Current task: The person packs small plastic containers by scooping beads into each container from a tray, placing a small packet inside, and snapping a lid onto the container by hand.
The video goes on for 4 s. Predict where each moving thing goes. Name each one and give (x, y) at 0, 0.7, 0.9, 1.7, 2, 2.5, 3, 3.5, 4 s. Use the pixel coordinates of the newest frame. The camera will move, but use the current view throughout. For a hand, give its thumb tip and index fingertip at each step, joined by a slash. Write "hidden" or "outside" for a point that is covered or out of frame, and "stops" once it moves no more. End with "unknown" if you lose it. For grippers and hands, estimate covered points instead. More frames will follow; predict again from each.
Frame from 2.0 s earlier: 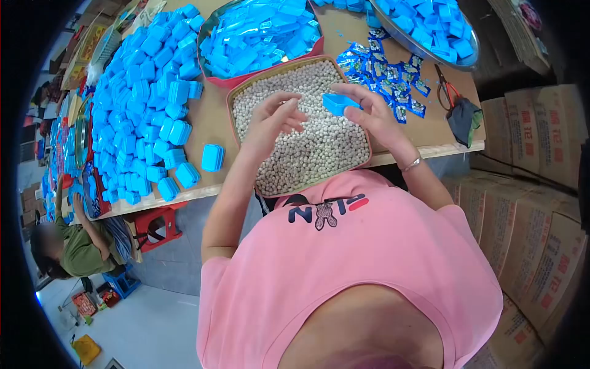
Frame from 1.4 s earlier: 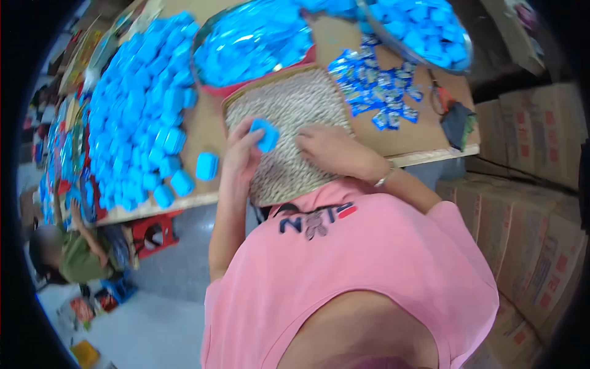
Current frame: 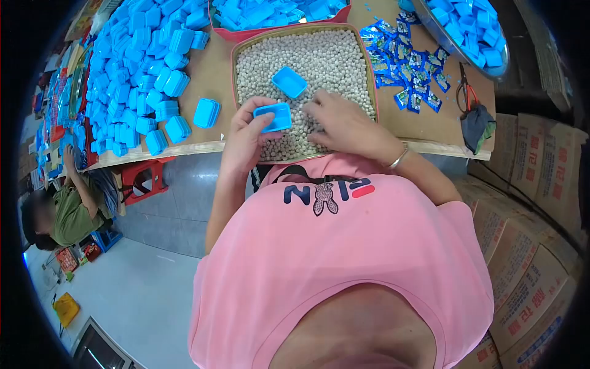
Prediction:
blue plastic container tray: (273, 117) (301, 115) (300, 113) (291, 101) (298, 105) (298, 107) (296, 107) (291, 108) (273, 99)
left hand: (270, 118)/(273, 103) (293, 106)/(302, 99) (292, 98)/(306, 94) (273, 87)/(293, 84) (282, 91)/(300, 89) (288, 95)/(299, 93) (284, 93)/(298, 89) (284, 98)/(293, 92) (263, 93)/(270, 84)
right hand: (316, 128)/(316, 116) (338, 116)/(329, 109) (314, 117)/(302, 107) (338, 110)/(329, 102) (317, 98)/(309, 89) (337, 107)/(328, 98) (339, 98)/(334, 97) (334, 99)/(332, 95) (296, 79)/(292, 66)

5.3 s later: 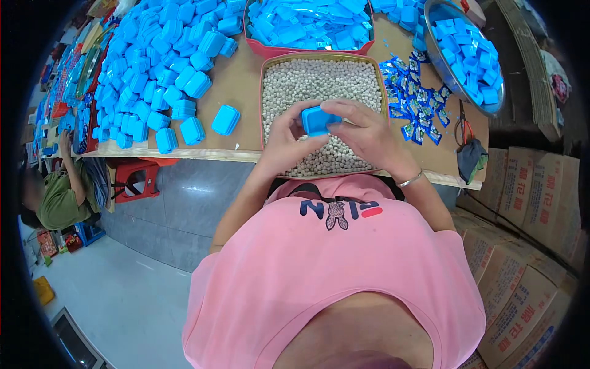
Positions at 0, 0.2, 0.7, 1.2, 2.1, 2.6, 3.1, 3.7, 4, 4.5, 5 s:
blue plastic container tray: (315, 124) (320, 122) (330, 107) (320, 92) (319, 96) (320, 96) (318, 99) (323, 119) (335, 118) (329, 109) (308, 104)
blue plastic container shell: (320, 118) (320, 117) (332, 105) (321, 92) (321, 96) (321, 96) (320, 99) (325, 119) (336, 118) (330, 109) (308, 104)
small blue printed packet: hidden hidden hidden hidden hidden hidden hidden (438, 134) (402, 114) (330, 107) (308, 102)
left hand: (321, 139)/(321, 107) (317, 134)/(317, 105) (325, 115)/(338, 96) (312, 96)/(323, 79) (311, 102)/(323, 84) (310, 102)/(322, 85) (311, 98)/(320, 83) (320, 118)/(328, 105) (326, 122)/(334, 105) (322, 117)/(328, 97) (313, 105)/(312, 92)
right hand: (334, 131)/(332, 126) (334, 127)/(332, 115) (347, 112)/(345, 92) (397, 39)/(400, 34) (453, 121)/(454, 119) (439, 137)/(441, 132) (445, 140)/(450, 137) (442, 142)/(445, 139) (411, 126)/(406, 109) (346, 109)/(346, 99) (347, 34)/(353, 30)

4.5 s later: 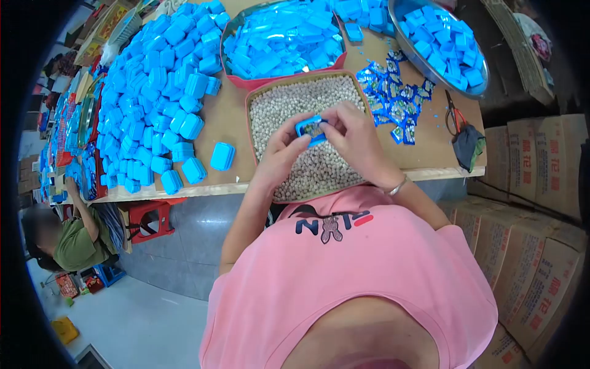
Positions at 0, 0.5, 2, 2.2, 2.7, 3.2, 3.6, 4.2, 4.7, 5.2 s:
blue plastic container tray: (313, 131) (293, 129) (297, 125) (301, 129) (303, 134) (302, 131) (301, 132) (301, 130) (292, 123) (293, 126)
blue plastic container shell: (313, 131) (293, 129) (297, 125) (301, 129) (303, 135) (302, 133) (302, 134) (301, 132) (292, 125) (293, 127)
small blue printed packet: (313, 129) (292, 127) (298, 125) (298, 130) hidden hidden hidden hidden hidden hidden
blue lid with tabs: hidden hidden (322, 110) (317, 121) (301, 132) (301, 127) (301, 129) (301, 127) (292, 120) (294, 123)
left hand: (307, 140)/(310, 119) (297, 130)/(295, 117) (303, 143)/(295, 114) (308, 145)/(300, 116) unknown
right hand: (327, 128)/(324, 119) (320, 51)/(324, 47) (329, 120)/(327, 110) (332, 127)/(327, 111) (321, 139)/(308, 131) (312, 132)/(304, 113) (312, 128)/(305, 113) (308, 129)/(301, 116) (304, 126)/(296, 106) (304, 132)/(299, 105)

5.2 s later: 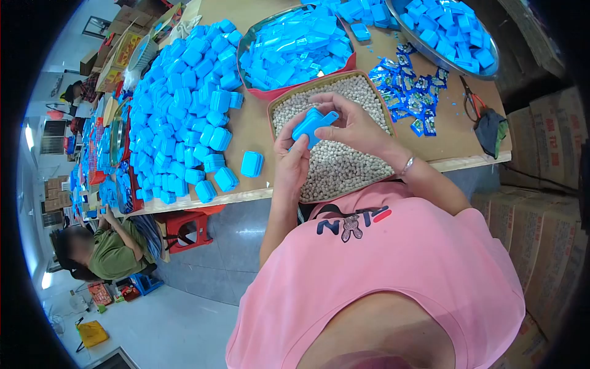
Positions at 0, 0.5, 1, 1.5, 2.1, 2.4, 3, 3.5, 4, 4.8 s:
blue plastic container tray: (310, 128) (316, 127) (316, 130) (314, 134) (307, 146) (302, 147) (317, 147) (300, 131) (293, 139) (300, 147)
blue plastic container shell: (310, 129) (316, 128) (316, 130) (314, 134) (307, 146) (302, 147) (317, 147) (300, 131) (293, 139) (300, 147)
blue lid with tabs: (311, 125) (317, 124) (316, 128) (314, 132) (307, 146) (302, 147) (317, 147) (300, 131) (293, 139) (300, 147)
left hand: (306, 136)/(301, 114) (312, 137)/(304, 112) (323, 141)/(317, 112) (316, 134)/(314, 113) (319, 149)/(304, 123) (319, 150)/(302, 127) (328, 159)/(317, 123) (303, 137)/(291, 114) (297, 138)/(284, 116) (311, 150)/(290, 115)
right hand: (320, 133)/(312, 108) (319, 136)/(314, 106) (321, 146)/(315, 115) (318, 146)/(314, 128) (323, 144)/(319, 135) (321, 143)/(320, 141) (329, 154)/(323, 138) (321, 133)/(313, 123) (317, 147)/(307, 130) (316, 140)/(311, 139)

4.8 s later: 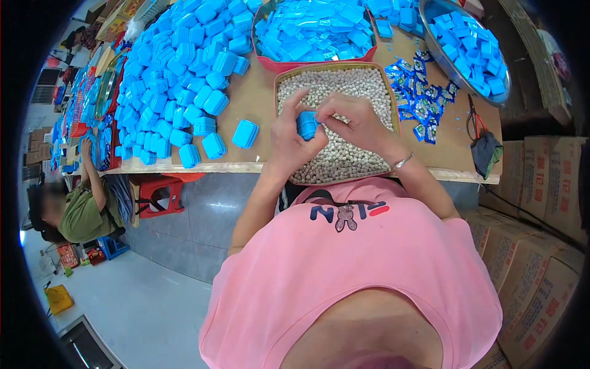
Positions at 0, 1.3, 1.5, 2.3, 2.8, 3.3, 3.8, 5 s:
blue plastic container tray: hidden hidden (392, 56) (305, 123) (332, 133) (335, 136) (325, 132) (327, 100)
left hand: (318, 130)/(304, 90) (274, 64)/(266, 42) (340, 95)/(342, 64) (295, 120)/(302, 108) (320, 121)/(333, 118) (325, 123)/(337, 120) (330, 131)/(332, 121) (332, 117)/(330, 91)
right hand: (326, 121)/(323, 119) (446, 45)/(451, 37) (402, 58)/(397, 55) (359, 153)/(350, 146) (349, 129)/(342, 124) (348, 132)/(341, 125) (362, 143)/(361, 143) (352, 111)/(336, 85)

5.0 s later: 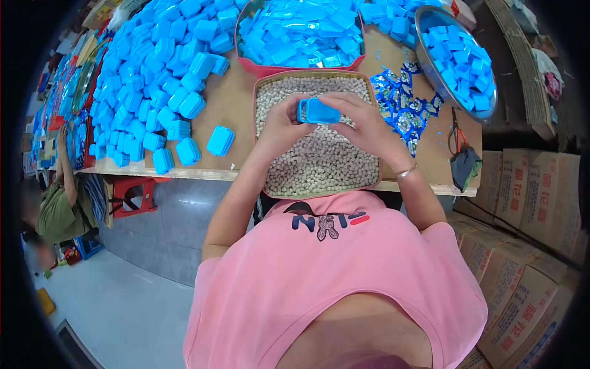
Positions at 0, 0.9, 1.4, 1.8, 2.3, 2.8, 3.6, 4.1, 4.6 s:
blue plastic container tray: (309, 111) (311, 109) (318, 117) (315, 117) (316, 122) (312, 124) (313, 119) stops
blue plastic container shell: (323, 111) (311, 106) (318, 116) (315, 117) (316, 122) (312, 124) (313, 119) stops
small blue printed packet: hidden hidden hidden hidden (421, 106) (404, 109) (357, 120) (308, 112) (309, 117)
small blue printed packet: hidden hidden hidden hidden (442, 102) (435, 100) (351, 102) (328, 85) (309, 112)
left hand: (313, 128)/(313, 101) (309, 116)/(311, 93) (313, 120)/(319, 101) (309, 119)/(316, 106) (311, 123)/(319, 110) (307, 127)/(312, 114) (304, 109)/(312, 103) (308, 117)/(311, 102) (308, 115)/(313, 100)
right hand: (335, 125)/(321, 98) (326, 120)/(313, 95) (340, 117)/(334, 99) (411, 68)/(407, 56) (424, 108)/(426, 102) (435, 107)/(436, 111) (373, 101)/(368, 96) (338, 96)/(334, 91) (331, 110)/(321, 105)

